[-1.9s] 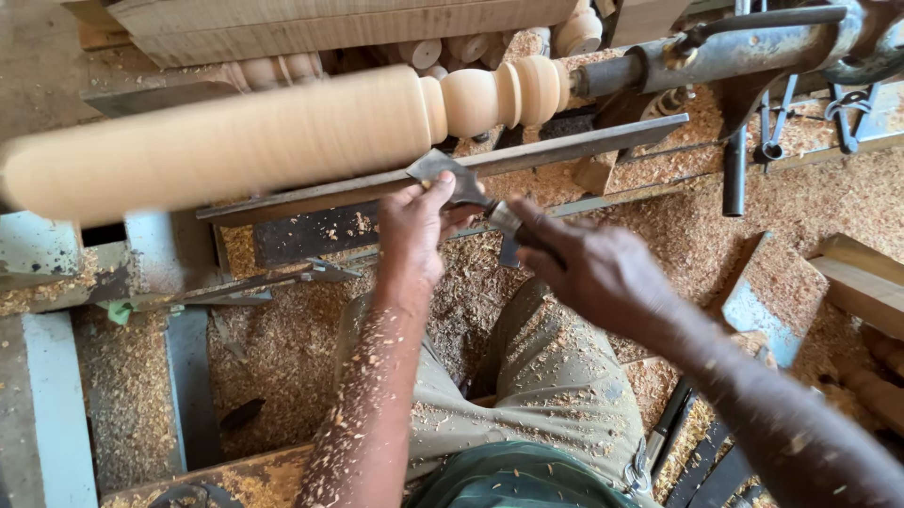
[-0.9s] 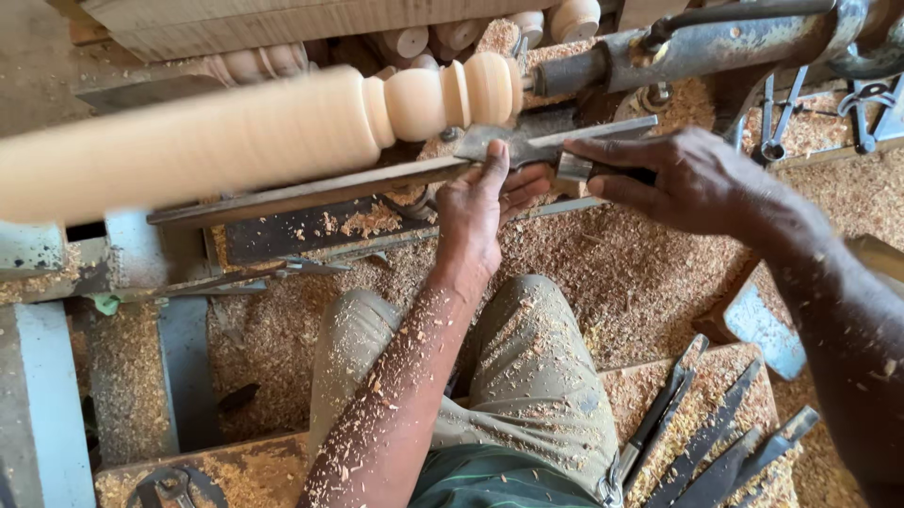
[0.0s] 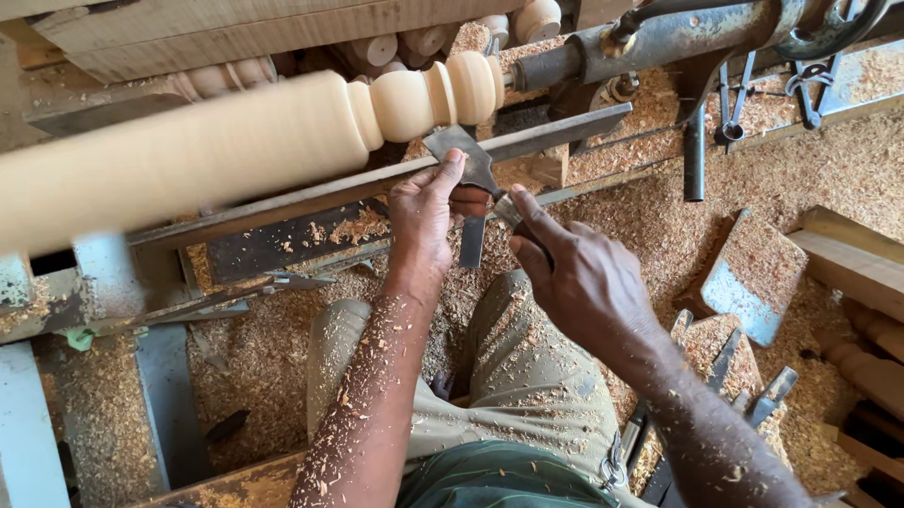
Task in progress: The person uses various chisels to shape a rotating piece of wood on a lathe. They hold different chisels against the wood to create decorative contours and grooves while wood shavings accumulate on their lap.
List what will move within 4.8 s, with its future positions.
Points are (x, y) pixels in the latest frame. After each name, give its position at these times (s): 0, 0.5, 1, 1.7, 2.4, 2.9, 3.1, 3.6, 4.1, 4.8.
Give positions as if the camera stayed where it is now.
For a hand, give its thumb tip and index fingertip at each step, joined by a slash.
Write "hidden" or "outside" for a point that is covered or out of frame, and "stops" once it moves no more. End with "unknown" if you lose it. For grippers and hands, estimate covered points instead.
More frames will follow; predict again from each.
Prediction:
wide flat chisel with dark wooden handle: (508, 209) (541, 178) (511, 239) (474, 232) (527, 234) (562, 211) (568, 199) (586, 161) (584, 141) (582, 164)
left hand: (456, 156)/(467, 171) (478, 151)/(489, 158) (490, 161)/(520, 184) (491, 146)/(504, 175) (524, 151)/(533, 163) (526, 152)/(538, 170) (512, 142)/(517, 180) (523, 139)/(530, 167) stops
right hand: (516, 242)/(524, 190) (561, 209)/(550, 162) (512, 246)/(499, 275) (473, 226)/(448, 260) (535, 230)/(520, 260) (574, 230)/(563, 211) (584, 224)/(582, 174) (605, 180)/(581, 141) (607, 153)/(580, 121) (601, 182)/(584, 146)

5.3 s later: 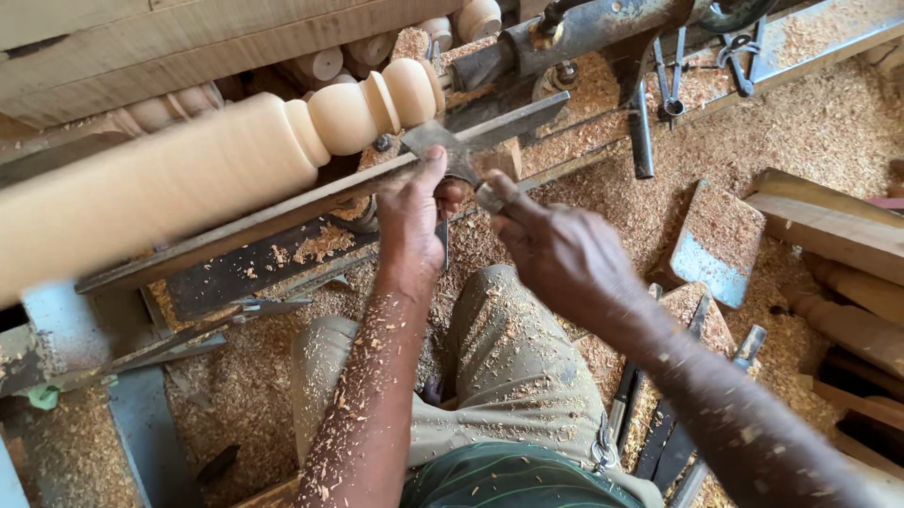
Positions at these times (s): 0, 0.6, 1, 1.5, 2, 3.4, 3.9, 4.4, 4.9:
wide flat chisel with dark wooden handle: (492, 198) (494, 189) (518, 176) (489, 207) (469, 224) (513, 141) (507, 173) (447, 222) (496, 195)
left hand: (440, 154)/(444, 170) (443, 149)/(447, 169) (458, 150)/(465, 166) (442, 155)/(445, 171) (437, 155)/(442, 168) (449, 139)/(465, 161) (446, 144)/(450, 161) (410, 163)/(407, 180) (453, 139)/(453, 155)
right hand: (502, 223)/(500, 181) (515, 223)/(509, 182) (533, 196)/(510, 156) (494, 247)/(494, 183) (471, 271)/(489, 203) (535, 150)/(506, 122) (528, 192)/(516, 159) (468, 261)/(474, 195) (504, 226)/(510, 172)

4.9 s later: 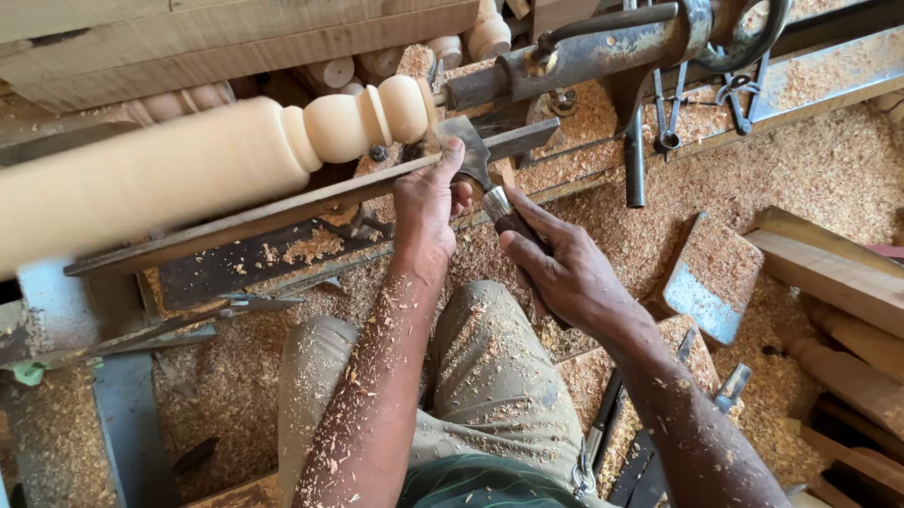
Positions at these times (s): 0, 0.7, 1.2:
wide flat chisel with dark wooden handle: (497, 205) (500, 199) (513, 193)
right hand: (500, 236)/(512, 182) (505, 234)/(515, 183) (533, 229)/(523, 177)

